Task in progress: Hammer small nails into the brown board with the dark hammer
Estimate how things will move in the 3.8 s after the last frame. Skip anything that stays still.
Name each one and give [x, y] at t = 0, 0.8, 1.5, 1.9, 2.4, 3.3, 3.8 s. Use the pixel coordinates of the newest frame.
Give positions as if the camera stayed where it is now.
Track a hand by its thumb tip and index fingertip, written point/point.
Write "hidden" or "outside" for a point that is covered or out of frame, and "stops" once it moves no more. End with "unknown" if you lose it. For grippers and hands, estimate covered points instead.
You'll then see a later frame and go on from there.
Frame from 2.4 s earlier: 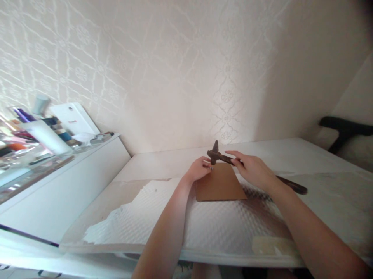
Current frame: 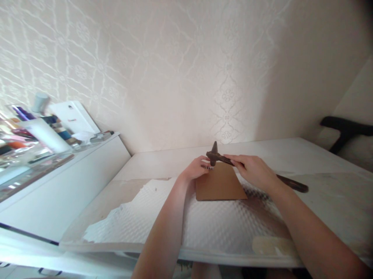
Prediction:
dark hammer: [255, 169] [255, 171] [255, 170] [255, 169] [255, 170] [253, 166] [230, 153]
left hand: [207, 173]/[212, 163] [207, 173]/[212, 163] [207, 173]/[212, 163] [207, 173]/[212, 163] [207, 173]/[212, 163] [208, 171]/[212, 163] [192, 156]/[195, 157]
right hand: [234, 163]/[224, 157] [234, 163]/[224, 158] [234, 163]/[224, 157] [234, 162]/[224, 157] [235, 162]/[224, 157] [235, 159]/[228, 151] [219, 150]/[218, 143]

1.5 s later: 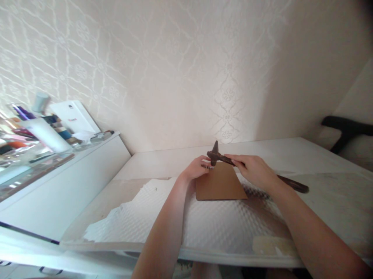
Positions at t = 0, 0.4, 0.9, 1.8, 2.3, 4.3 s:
dark hammer: [255, 170] [255, 169] [255, 170] [254, 166] [230, 153] [220, 160]
brown board: [220, 183] [220, 183] [220, 183] [220, 183] [220, 183] [316, 176]
left hand: [207, 173]/[212, 162] [207, 173]/[212, 163] [207, 173]/[212, 162] [208, 171]/[212, 162] [192, 155]/[195, 156] [188, 179]/[193, 171]
right hand: [234, 162]/[224, 157] [235, 162]/[224, 156] [235, 162]/[225, 156] [236, 159]/[229, 151] [220, 150]/[218, 143] [328, 174]/[303, 163]

